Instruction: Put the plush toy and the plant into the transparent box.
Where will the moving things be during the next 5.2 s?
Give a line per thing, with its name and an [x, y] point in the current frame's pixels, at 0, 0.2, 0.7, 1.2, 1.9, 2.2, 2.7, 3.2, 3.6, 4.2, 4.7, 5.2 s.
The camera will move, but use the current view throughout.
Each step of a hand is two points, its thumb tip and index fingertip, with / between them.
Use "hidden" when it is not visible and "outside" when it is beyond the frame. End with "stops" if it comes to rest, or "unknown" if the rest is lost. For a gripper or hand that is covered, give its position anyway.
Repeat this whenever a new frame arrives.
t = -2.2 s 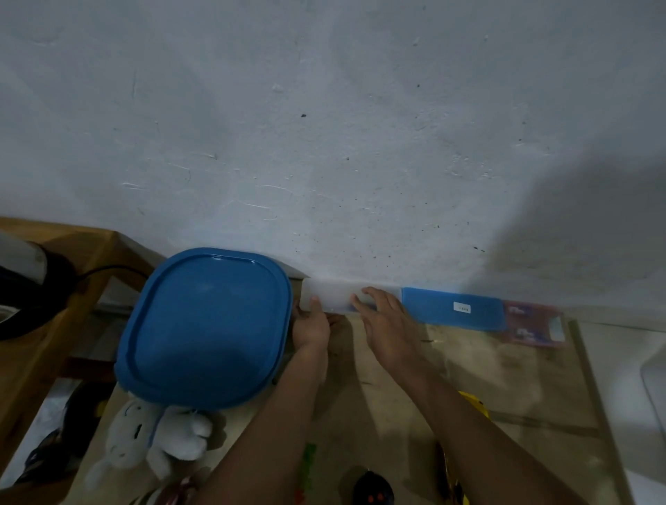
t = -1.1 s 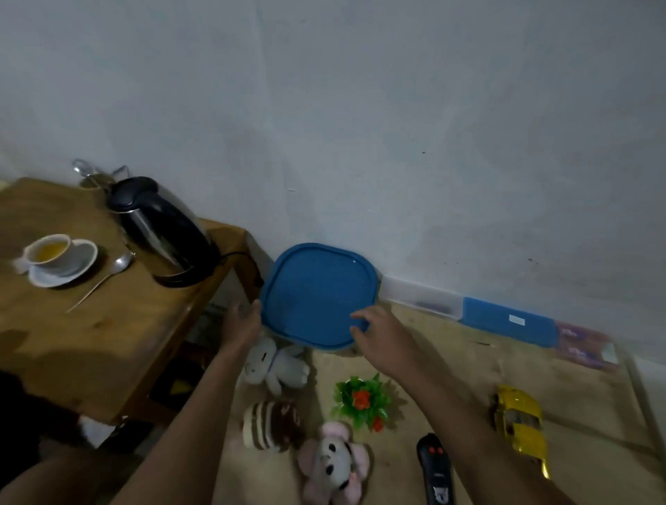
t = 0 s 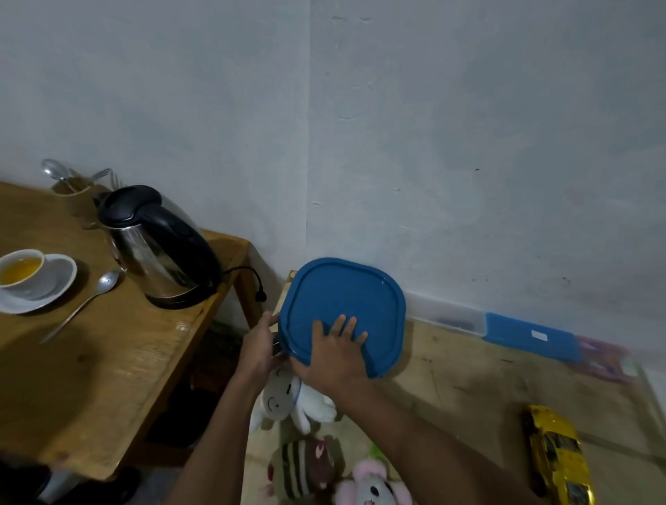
blue plastic lid: [342, 317] [342, 317] [362, 288] [497, 360] [465, 376] stops
white plush dog: [293, 399] [293, 399] [293, 399] [293, 399] [293, 399] [293, 399] [294, 393] [293, 392] [292, 391] [288, 389] [283, 399] [317, 313]
striped brown cake plush: [304, 468] [304, 468] [304, 468] [304, 468] [304, 468] [304, 468] [310, 458] [307, 458] [306, 459] [303, 456] [304, 455] [329, 367]
pink flower plush: [373, 489] [373, 489] [373, 489] [373, 489] [373, 489] [373, 489] [364, 484] [367, 470] [363, 473] [362, 471] [379, 468] [401, 367]
small potted plant with orange flowers: [376, 453] [376, 453] [376, 453] [376, 453] [376, 453] [376, 453] [373, 433] [402, 426] [359, 427] [351, 426] [383, 417] [421, 318]
left hand: [268, 312]/[284, 312] [265, 314]/[283, 314] [289, 322]/[286, 314] [291, 318]/[288, 317] [329, 388]/[307, 363] [325, 490]/[319, 388] [331, 461]/[325, 385] [332, 460]/[326, 383] [335, 460]/[327, 384] [334, 456]/[328, 380] [326, 444]/[324, 383] [362, 369]/[360, 302]
right hand: [293, 355]/[319, 320] [286, 354]/[316, 317] [326, 302]/[331, 298] [476, 384]/[468, 362] [451, 378]/[452, 365] outside/[380, 423] outside/[379, 404] [368, 498]/[435, 404] [353, 491]/[373, 398] [352, 462]/[360, 395] [373, 451]/[391, 394] [402, 347]/[420, 319]

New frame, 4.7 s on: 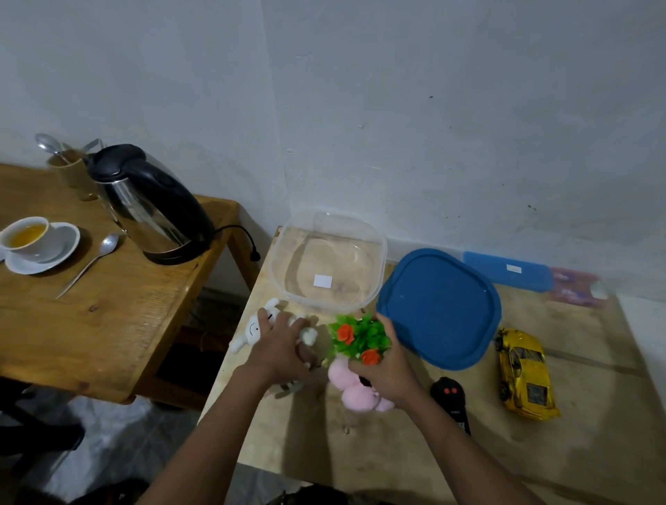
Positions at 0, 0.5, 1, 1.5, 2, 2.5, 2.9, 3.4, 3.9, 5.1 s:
white plush dog: [271, 330] [290, 244] [308, 242] [311, 249] stops
striped brown cake plush: [291, 375] [301, 287] [311, 282] [321, 289] stops
pink flower plush: [359, 383] [376, 294] [356, 277] [332, 273] [350, 278] stops
small potted plant with orange flowers: [360, 338] [391, 248] [357, 235] [339, 241] stops
black remote control: [451, 404] [451, 404] [451, 404] [450, 406] [450, 407] [450, 409] [448, 363] [384, 232] [320, 222] [321, 233]
left hand: [310, 363]/[308, 315] [329, 284]/[330, 233] [317, 240]/[317, 231] [276, 255]/[282, 241] [275, 258]/[273, 243] [278, 259]/[276, 248] [291, 231]/[280, 227] [309, 242]/[316, 228] [320, 262]/[290, 247] [322, 267]/[297, 252]
right hand: [350, 364]/[366, 317] [373, 273]/[390, 249] [350, 256]/[367, 226] [343, 258]/[354, 229] [376, 255]/[381, 245] [426, 392]/[461, 361] [425, 368]/[440, 344] [379, 241]/[387, 210] [331, 222]/[328, 221] [330, 229]/[330, 231]

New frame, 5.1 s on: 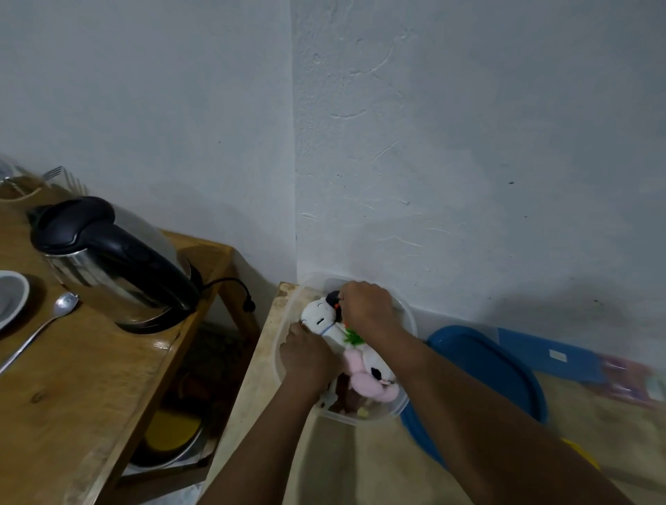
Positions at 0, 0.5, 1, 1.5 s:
blue plastic lid: [479, 394] [479, 394] [463, 399] [510, 381]
black remote control: [334, 301] [348, 304] stops
left hand: [335, 348]/[304, 323] [304, 315]/[291, 304] [287, 325]/[292, 316] [282, 319]/[290, 312]
right hand: [346, 298]/[345, 297] [462, 351]/[474, 333] [509, 362]/[521, 356] [569, 338]/[569, 325]

